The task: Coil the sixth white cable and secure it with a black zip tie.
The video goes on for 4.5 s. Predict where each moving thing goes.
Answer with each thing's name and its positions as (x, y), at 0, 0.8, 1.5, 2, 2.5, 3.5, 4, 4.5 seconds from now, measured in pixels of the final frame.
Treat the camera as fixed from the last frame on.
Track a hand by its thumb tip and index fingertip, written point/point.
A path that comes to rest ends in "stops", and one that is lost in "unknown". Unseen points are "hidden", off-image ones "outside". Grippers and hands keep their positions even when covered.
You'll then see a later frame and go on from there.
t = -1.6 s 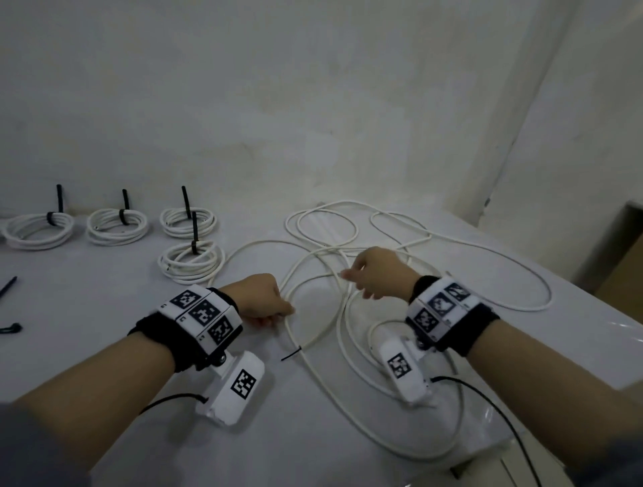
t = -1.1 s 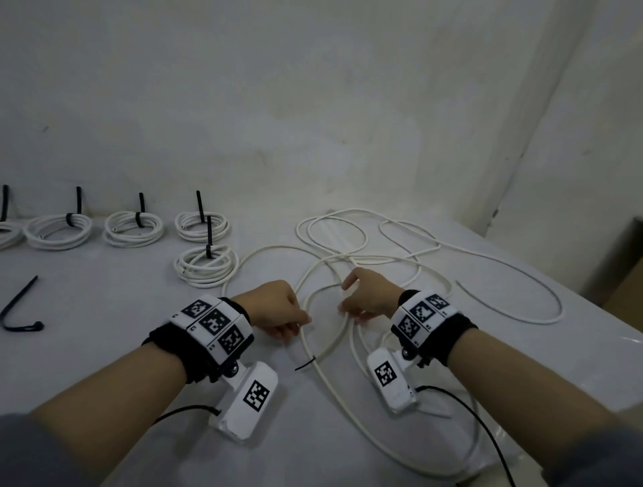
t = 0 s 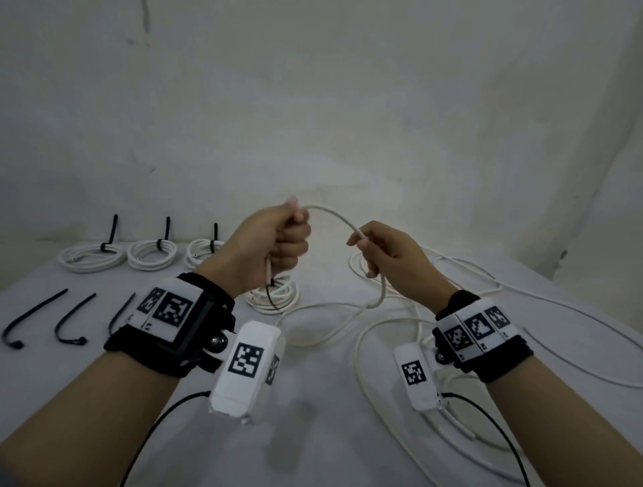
white cable: (370, 303) (377, 326) (370, 297) (326, 293) (357, 309) (305, 206) (292, 258) (316, 258)
left hand: (293, 193)/(294, 215) (312, 212)/(327, 238) (252, 194)/(263, 217) (258, 192)/(274, 209) (335, 241)/(327, 272) (232, 191)/(243, 207) (294, 212)/(298, 236) (298, 210)/(311, 239)
right hand: (361, 239)/(352, 243) (319, 260)/(329, 254) (354, 244)/(351, 246) (338, 294)/(317, 284) (326, 264)/(339, 277) (370, 237)/(359, 228) (306, 273)/(300, 271) (323, 218)/(312, 207)

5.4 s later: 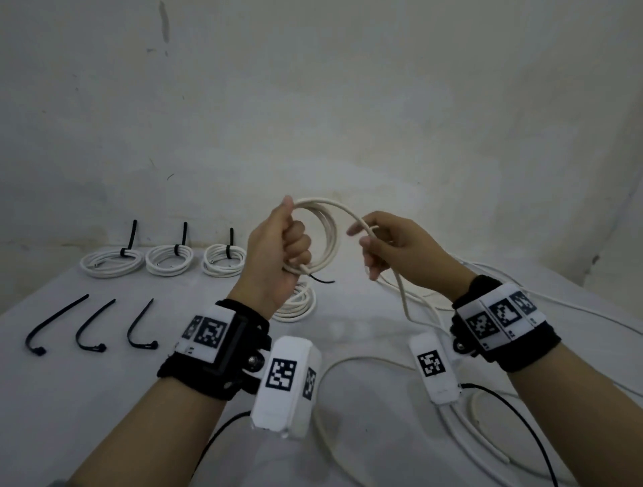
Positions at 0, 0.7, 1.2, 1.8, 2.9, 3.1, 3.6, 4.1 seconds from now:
white cable: (321, 237) (276, 224) (328, 257) (309, 227) (325, 263) (323, 264) (234, 235) (295, 260)
left hand: (288, 197)/(278, 227) (237, 177)/(250, 210) (308, 205)/(332, 242) (263, 185)/(278, 209) (337, 238)/(334, 247) (320, 230)/(307, 249) (198, 204)/(204, 222) (290, 222)/(309, 244)
right hand: (361, 238)/(353, 238) (367, 259)/(340, 263) (323, 225)/(332, 220) (369, 229)/(371, 233) (332, 226)/(344, 228) (347, 220)/(356, 224) (378, 264)/(354, 259) (304, 248)/(300, 246)

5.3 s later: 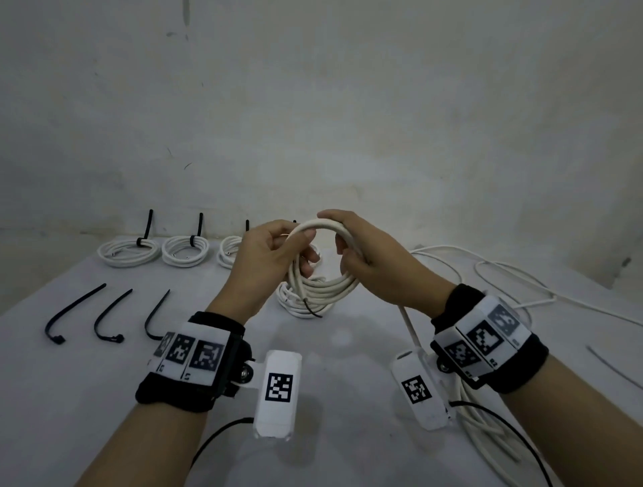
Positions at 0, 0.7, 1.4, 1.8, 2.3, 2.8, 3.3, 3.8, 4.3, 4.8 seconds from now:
white cable: (325, 261) (312, 248) (303, 250) (338, 265) (326, 259) (330, 258) (279, 238) (285, 238) (348, 280) (349, 271)
left hand: (311, 229)/(317, 236) (272, 207)/(280, 233) (284, 214)/(294, 237) (313, 216)/(341, 243) (325, 231)/(323, 239) (315, 222)/(321, 247) (241, 203)/(248, 230) (250, 203)/(260, 228) (342, 228)/(364, 254) (348, 250)/(344, 252)
right hand: (346, 247)/(320, 215) (363, 246)/(356, 241) (341, 294)/(304, 304) (327, 237)/(341, 231) (345, 248)/(331, 234) (351, 239)/(341, 239) (384, 313)/(381, 316) (413, 299)/(397, 293) (341, 272)/(349, 265) (349, 238)/(352, 214)

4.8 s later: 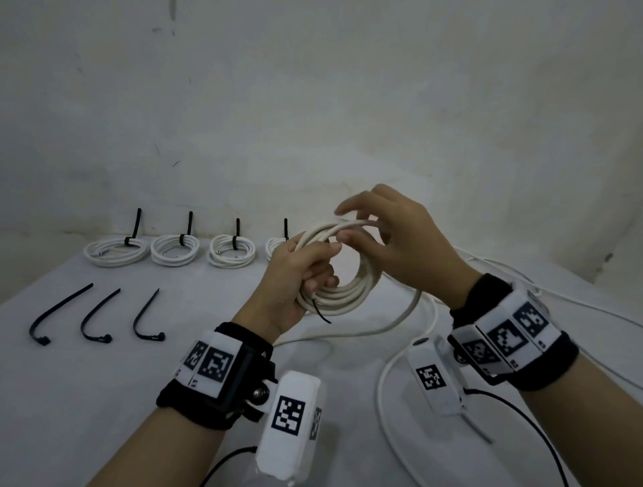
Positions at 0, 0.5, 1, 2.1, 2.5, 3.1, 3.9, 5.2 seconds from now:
white cable: (338, 267) (334, 262) (332, 252) (281, 224) (331, 257) (347, 273) (331, 260) (333, 252)
left hand: (337, 246)/(332, 248) (323, 229)/(323, 223) (309, 212)/(313, 238) (243, 191)/(259, 213) (329, 220)/(340, 232) (346, 228)/(344, 246) (314, 207)/(312, 241) (312, 205)/(318, 227)
right hand: (337, 234)/(340, 210) (356, 241)/(336, 230) (345, 225)/(335, 215) (375, 279)/(332, 272) (324, 271)/(331, 265) (357, 213)/(363, 217) (360, 225)/(353, 222) (343, 225)/(353, 230)

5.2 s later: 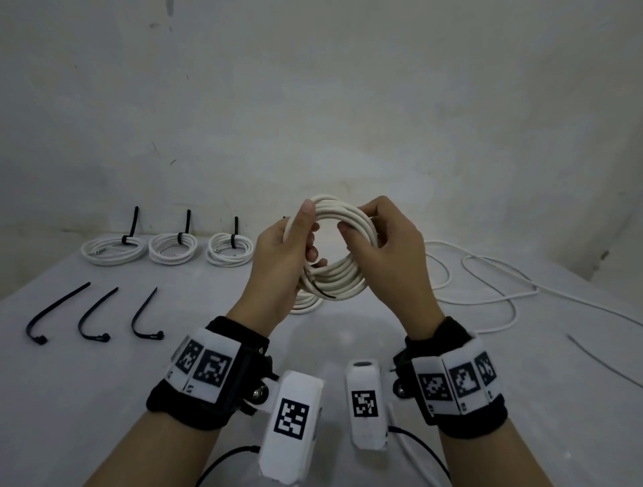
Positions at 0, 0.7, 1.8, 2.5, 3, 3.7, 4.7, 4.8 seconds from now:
white cable: (334, 249) (328, 250) (296, 260) (313, 251) (312, 247) (290, 265) (293, 258) (290, 259)
black zip tie: (139, 314) (139, 314) hidden (287, 268) (282, 254) (283, 249) (286, 200) (284, 198)
left hand: (313, 202)/(319, 224) (312, 233)/(320, 198) (160, 290)/(146, 287) (285, 280)/(286, 280) (286, 262)/(281, 258) (294, 256)/(289, 254) (295, 212)/(282, 193) (295, 212)/(285, 195)
right hand: (344, 222)/(354, 227) (336, 226)/(326, 203) (316, 212)/(298, 238) (329, 212)/(328, 241) (314, 216)/(323, 214) (296, 230)/(288, 244) (296, 215)/(279, 216) (297, 215)/(278, 219)

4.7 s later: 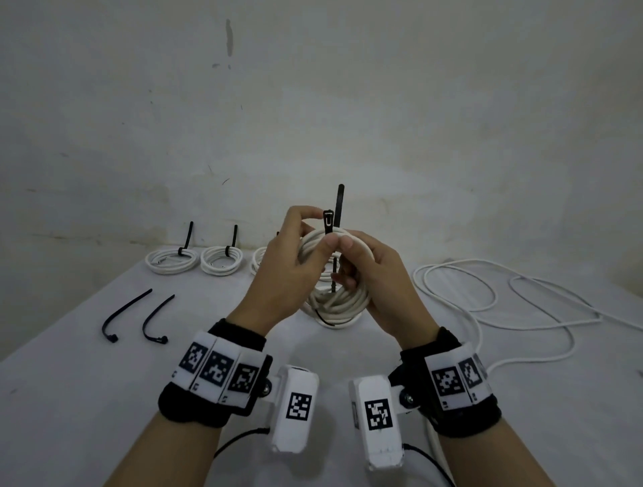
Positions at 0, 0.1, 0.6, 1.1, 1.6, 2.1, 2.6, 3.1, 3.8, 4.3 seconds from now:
white cable: (336, 275) (333, 276) (346, 299) (342, 304) (342, 304) (338, 304) (339, 307) (334, 308) (317, 283) (329, 277)
black zip tie: (335, 223) (333, 221) (355, 240) (343, 253) (343, 254) (341, 257) (344, 252) (338, 254) (301, 230) (323, 229)
left hand: (340, 232)/(326, 213) (340, 232)/(330, 216) (352, 257)/(342, 229) (350, 262)/(344, 239) (350, 261)/(345, 237) (351, 262)/(346, 245) (352, 263)/(346, 249) (345, 264)/(343, 251) (317, 246)/(303, 230) (312, 273)/(300, 243)
right hand: (340, 235)/(323, 234) (341, 235)/(322, 238) (362, 233)/(370, 222) (352, 252)/(350, 249) (354, 248)/(351, 243) (349, 250)/(353, 239) (352, 230)/(356, 233) (345, 234)/(351, 240) (321, 260)/(321, 242) (335, 252)/(333, 246)

